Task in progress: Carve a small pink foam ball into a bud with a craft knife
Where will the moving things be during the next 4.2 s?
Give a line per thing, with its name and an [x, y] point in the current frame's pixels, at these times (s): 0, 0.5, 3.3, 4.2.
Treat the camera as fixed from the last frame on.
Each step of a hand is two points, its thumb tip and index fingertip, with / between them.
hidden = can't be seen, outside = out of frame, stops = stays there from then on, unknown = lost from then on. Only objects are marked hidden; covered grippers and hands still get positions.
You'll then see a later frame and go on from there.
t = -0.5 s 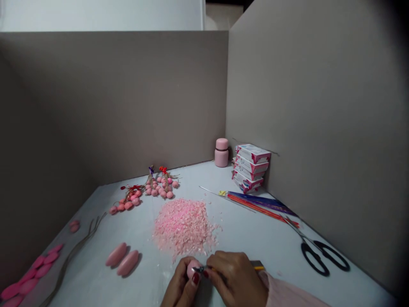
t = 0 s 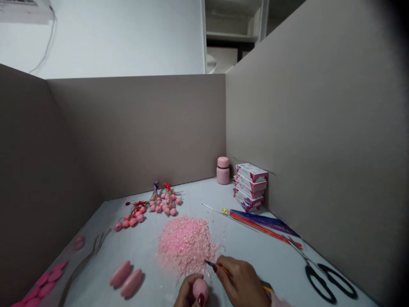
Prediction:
yellow craft knife: [223, 270] [223, 276] [218, 295] [218, 295]
right hand: [217, 265]/[219, 280] [214, 272]/[219, 289] [212, 293]/outside [213, 294]/outside

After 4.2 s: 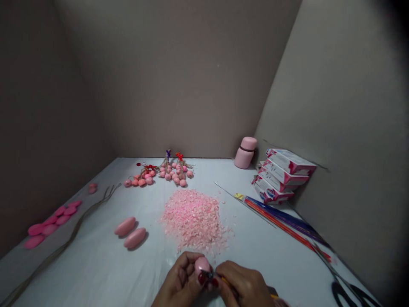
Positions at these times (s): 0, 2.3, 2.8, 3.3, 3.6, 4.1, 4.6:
small pink foam ball: [202, 265] [201, 270] [206, 280] [201, 266] [202, 267] [207, 277] [204, 270]
yellow craft knife: [222, 278] [224, 283] [232, 260] [225, 280] [225, 279] [232, 263] [226, 285]
left hand: [203, 271]/[207, 268] [210, 279]/[204, 271] [210, 291]/[206, 275] [207, 276]/[203, 263] [208, 278]/[205, 273] [209, 286]/[207, 277] [211, 284]/[207, 267]
right hand: [217, 277]/[217, 290] [216, 279]/[218, 293] [226, 257]/[226, 272] [219, 276]/[218, 290] [219, 276]/[218, 289] [224, 257]/[226, 276] [218, 282]/[221, 296]

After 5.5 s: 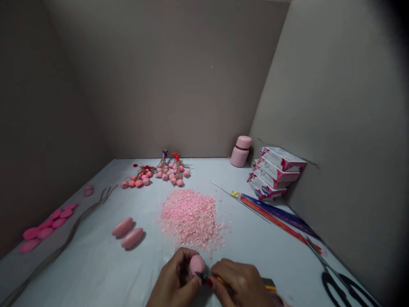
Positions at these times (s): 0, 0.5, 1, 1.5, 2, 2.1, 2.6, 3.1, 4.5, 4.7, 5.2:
small pink foam ball: [197, 265] [195, 264] [197, 273] [197, 271] [197, 269] [203, 277] [198, 263] [197, 263] [197, 267] [197, 267] [198, 273]
yellow craft knife: [219, 280] [218, 274] [223, 272] [229, 260] [222, 273] [227, 262] [222, 269] [220, 274] [220, 275] [218, 277] [225, 259]
left hand: [205, 272]/[200, 268] [205, 271]/[199, 270] [206, 274]/[201, 271] [208, 282]/[201, 273] [207, 283]/[202, 272] [209, 289]/[203, 273] [201, 267]/[200, 253] [205, 273]/[200, 266] [206, 271]/[202, 269] [207, 272]/[201, 271] [204, 267]/[198, 275]
right hand: [213, 275]/[216, 290] [213, 272]/[214, 285] [216, 266]/[216, 281] [221, 257]/[223, 276] [214, 270]/[215, 284] [219, 257]/[221, 273] [216, 265]/[216, 280] [215, 268]/[214, 281] [212, 273]/[212, 285] [211, 274]/[214, 288] [218, 256]/[219, 269]

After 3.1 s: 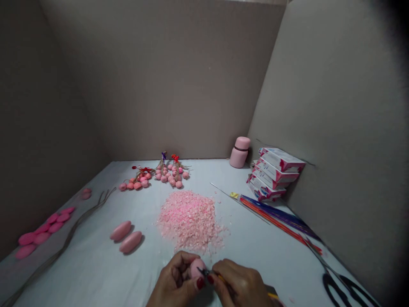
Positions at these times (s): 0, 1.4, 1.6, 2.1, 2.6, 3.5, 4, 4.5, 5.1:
small pink foam ball: [197, 268] [196, 271] [196, 271] [197, 277] [194, 273] [194, 277] [196, 277] [198, 277] [189, 273]
yellow craft knife: [220, 278] [220, 279] [218, 282] [225, 262] [216, 282] [216, 283] [216, 286] [224, 258] [225, 262]
left hand: [204, 278]/[200, 271] [206, 276]/[202, 273] [206, 276]/[200, 275] [204, 272]/[198, 280] [202, 278]/[196, 279] [199, 281]/[197, 283] [200, 280]/[198, 277] [206, 276]/[199, 274] [193, 261]/[192, 281]
right hand: [214, 272]/[214, 286] [212, 278]/[212, 289] [211, 279]/[214, 293] [218, 260]/[219, 273] [210, 279]/[211, 291] [210, 280]/[212, 292] [209, 283]/[209, 296] [218, 253]/[217, 267] [217, 256]/[219, 272]

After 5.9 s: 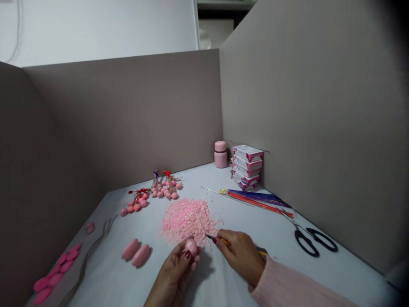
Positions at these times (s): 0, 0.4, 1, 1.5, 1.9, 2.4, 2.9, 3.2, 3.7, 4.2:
small pink foam ball: [190, 248] [193, 252] [197, 259] [197, 263] [197, 266] [201, 268] [199, 265] [203, 272] [196, 264] [197, 263]
yellow craft knife: [224, 241] [223, 244] [222, 248] [215, 269] [213, 267] [219, 258] [215, 265] [219, 251] [213, 265] [216, 261]
left hand: [195, 251]/[193, 242] [197, 254]/[192, 241] [203, 262]/[198, 247] [202, 266]/[200, 255] [204, 267]/[204, 277] [207, 269]/[206, 275] [205, 266]/[204, 270] [204, 267]/[204, 270] [205, 263]/[205, 261] [205, 264]/[204, 267]
right hand: [215, 238]/[220, 251] [215, 241]/[220, 253] [214, 246]/[219, 260] [207, 272]/[213, 279] [207, 269]/[214, 277] [211, 255]/[215, 265] [208, 265]/[214, 275] [213, 250]/[218, 263] [207, 266]/[211, 276] [208, 262]/[212, 272]

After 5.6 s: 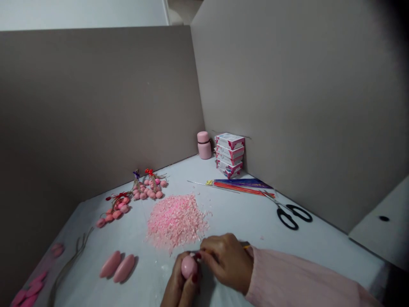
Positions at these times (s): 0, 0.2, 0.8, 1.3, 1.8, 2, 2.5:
yellow craft knife: [208, 252] [212, 242] [209, 247] [205, 263] [213, 242] [208, 261] [206, 256]
right hand: [200, 249]/[206, 261] [203, 239]/[210, 252] [202, 250]/[207, 261] [199, 266]/[206, 273] [204, 240]/[210, 252] [200, 260]/[205, 268] [201, 256]/[207, 263]

